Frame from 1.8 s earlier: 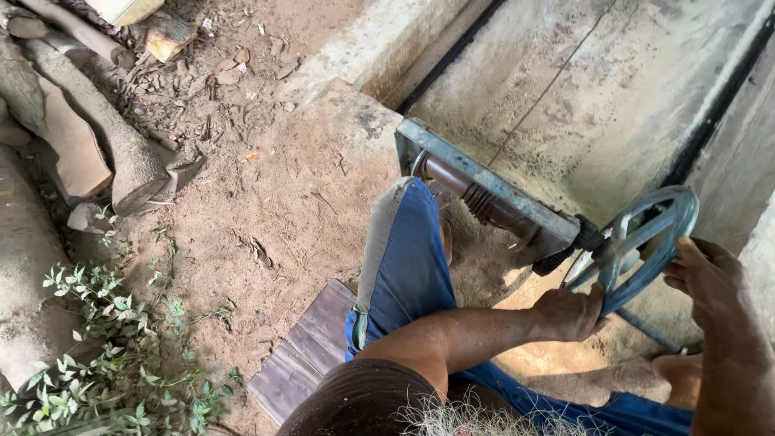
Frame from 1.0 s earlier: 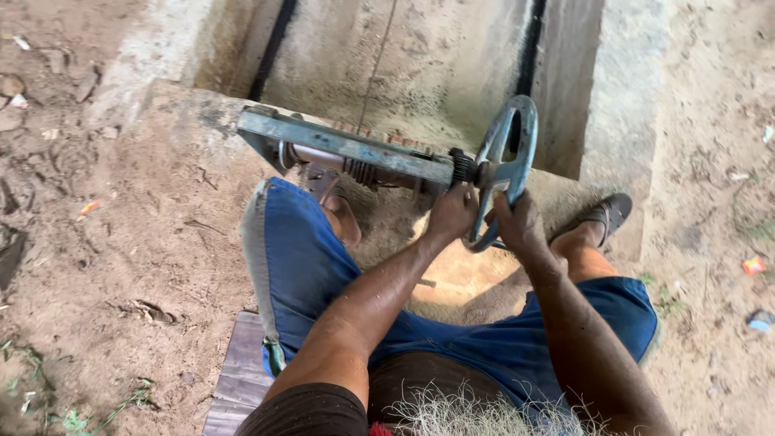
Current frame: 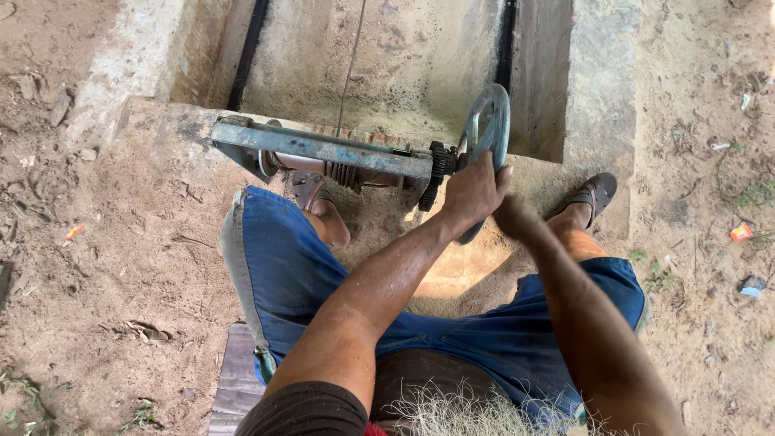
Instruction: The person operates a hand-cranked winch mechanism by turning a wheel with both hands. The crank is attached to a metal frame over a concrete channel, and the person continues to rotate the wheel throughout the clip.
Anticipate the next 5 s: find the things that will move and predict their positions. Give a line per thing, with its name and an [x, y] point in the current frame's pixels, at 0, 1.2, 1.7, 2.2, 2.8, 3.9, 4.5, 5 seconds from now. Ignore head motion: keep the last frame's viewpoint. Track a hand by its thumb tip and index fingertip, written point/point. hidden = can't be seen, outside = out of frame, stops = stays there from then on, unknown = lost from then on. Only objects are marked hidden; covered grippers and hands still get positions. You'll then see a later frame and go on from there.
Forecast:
left hand: [512, 167]/[492, 162] [473, 244]/[467, 233] [496, 134]/[482, 128] [518, 133]/[492, 127] [506, 190]/[484, 161] [459, 179]/[456, 174] [517, 127]/[489, 135] [512, 165]/[490, 166]
right hand: [491, 203]/[495, 204] [480, 165]/[495, 162] [477, 181]/[487, 177] [466, 208]/[483, 197] [512, 201]/[505, 181] [472, 173]/[483, 163] [459, 220]/[475, 209] [518, 173]/[510, 180]

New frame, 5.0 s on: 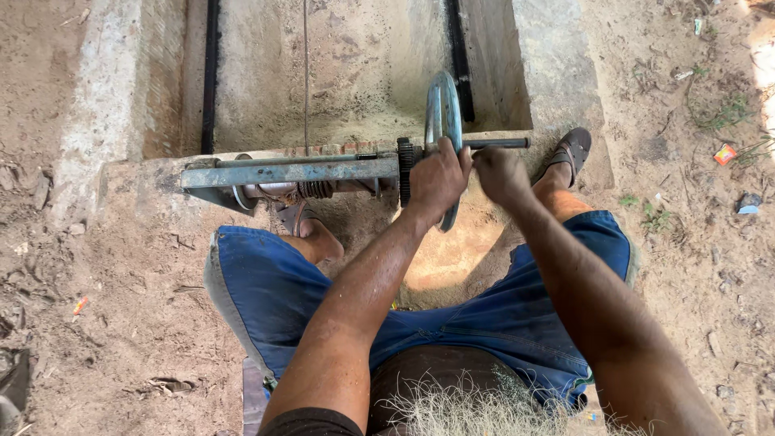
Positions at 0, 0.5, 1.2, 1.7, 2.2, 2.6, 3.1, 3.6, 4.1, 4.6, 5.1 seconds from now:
left hand: [469, 149]/[449, 154] [462, 192]/[441, 171] [427, 166]/[427, 169] [466, 133]/[448, 130] [466, 210]/[449, 190] [435, 229]/[440, 220] [462, 107]/[446, 117] [466, 175]/[439, 149] [459, 224]/[444, 206] [433, 220]/[432, 214] [454, 114]/[439, 110]
right hand: [479, 154]/[474, 163] [444, 109]/[465, 101] [431, 211]/[437, 213] [446, 224]/[443, 211] [463, 92]/[455, 106] [441, 156]/[453, 157] [435, 217]/[439, 181] [471, 142]/[463, 141] [434, 135]/[460, 96] [435, 150]/[466, 119] [454, 197]/[469, 155]

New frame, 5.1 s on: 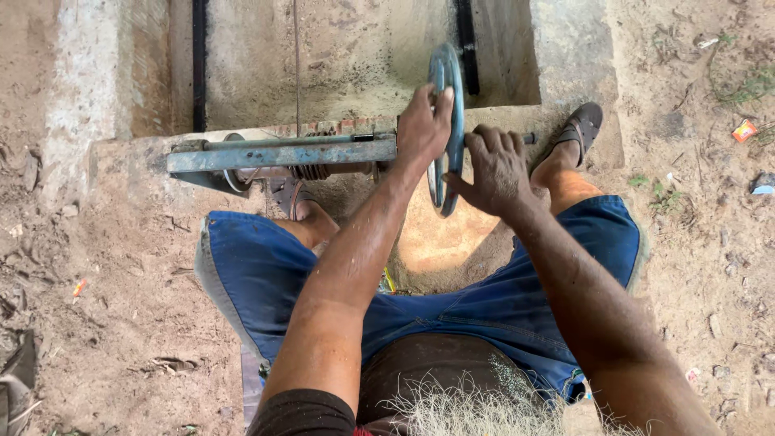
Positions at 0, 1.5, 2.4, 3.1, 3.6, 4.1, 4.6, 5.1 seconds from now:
left hand: [451, 92]/[436, 87] [438, 213]/[443, 194] [458, 149]/[442, 150] [453, 208]/[444, 193] [440, 103]/[434, 107] [458, 138]/[440, 132] [458, 205]/[444, 192] [434, 216]/[440, 196]
right hand: [449, 181]/[465, 137] [440, 128]/[442, 135] [456, 165]/[454, 163] [433, 138]/[449, 143] [427, 200]/[441, 208] [455, 210]/[457, 212] [455, 107]/[467, 109] [439, 134]/[445, 146]

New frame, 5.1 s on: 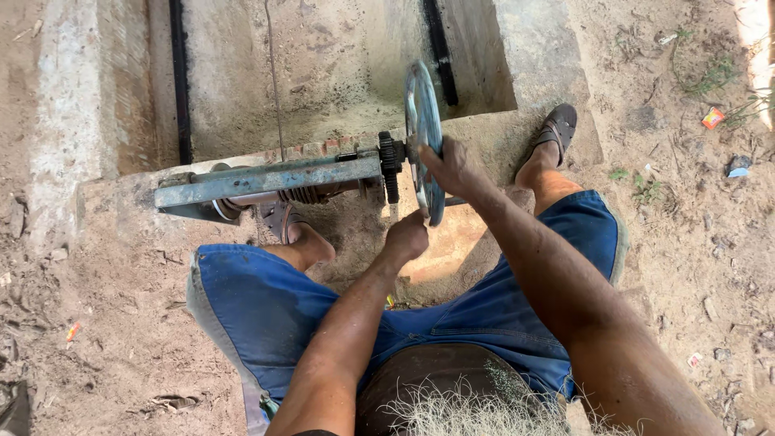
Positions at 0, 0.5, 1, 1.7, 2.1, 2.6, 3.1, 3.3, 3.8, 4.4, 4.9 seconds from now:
left hand: [425, 227]/[429, 206] [417, 116]/[413, 120] [447, 147]/[417, 124] [455, 205]/[434, 192] [437, 221]/[439, 207] [429, 107]/[417, 111] [449, 118]/[428, 123] [450, 137]/[429, 134] [451, 185]/[428, 170] [451, 220]/[438, 208] [409, 183]/[406, 175]
right hand: [422, 146]/[429, 157] [422, 217]/[429, 213] [449, 162]/[450, 163] [415, 123]/[425, 137] [416, 154]/[421, 158] [420, 189]/[429, 162] [429, 218]/[431, 186] [451, 206]/[435, 183] [426, 104]/[433, 106] [417, 121]/[422, 135] [417, 151]/[426, 150]

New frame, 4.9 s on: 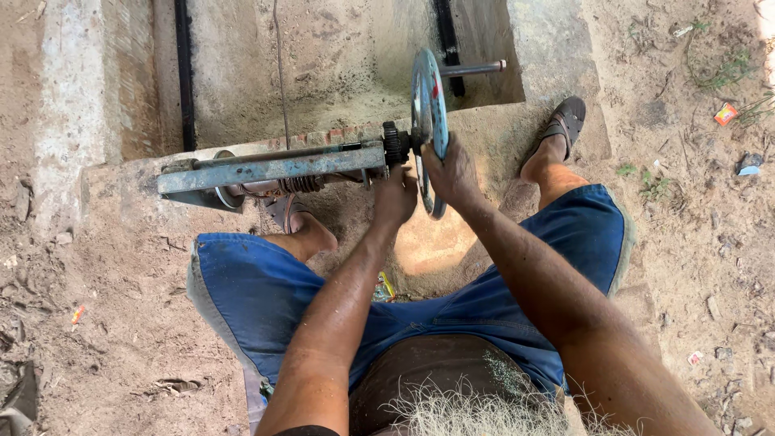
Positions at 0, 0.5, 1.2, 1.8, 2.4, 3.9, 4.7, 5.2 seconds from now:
left hand: [414, 174]/[411, 166] [450, 86]/[426, 88] [454, 157]/[432, 140] [453, 208]/[428, 176] [416, 190]/[411, 175] [457, 211]/[441, 190] [439, 94]/[427, 98] [459, 125]/[433, 112]
right hand: [422, 142]/[431, 140] [426, 191]/[437, 183] [460, 109]/[461, 103] [419, 100]/[430, 105] [428, 163]/[435, 171] [424, 109]/[436, 109] [428, 177]/[443, 172] [435, 211]/[439, 197]

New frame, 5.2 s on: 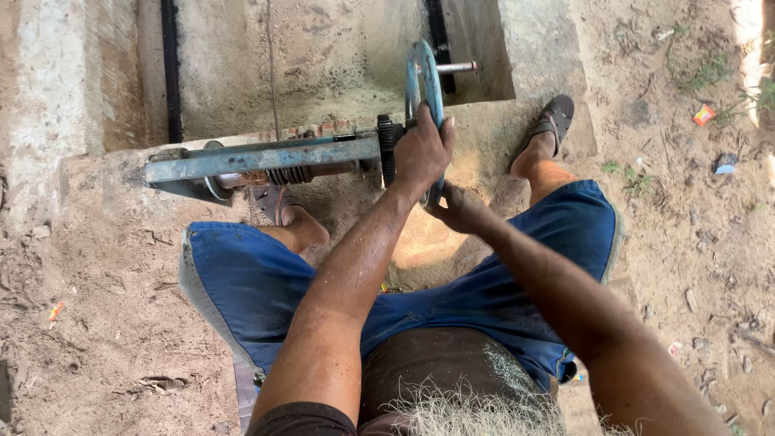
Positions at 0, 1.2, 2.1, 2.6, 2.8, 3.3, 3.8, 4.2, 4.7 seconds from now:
left hand: [451, 119]/[426, 106] [422, 210]/[428, 196] [449, 149]/[424, 143] [443, 205]/[421, 168] [431, 220]/[421, 177] [431, 98]/[434, 92] [457, 106]/[429, 82] [458, 163]/[444, 161] [453, 189]/[442, 188]
right hand: [427, 206]/[430, 192] [420, 144]/[424, 155] [435, 219]/[435, 210] [428, 100]/[434, 102] [422, 110]/[431, 127] [430, 174]/[446, 183] [466, 180]/[455, 172] [441, 52]/[438, 75] [431, 115]/[428, 126]

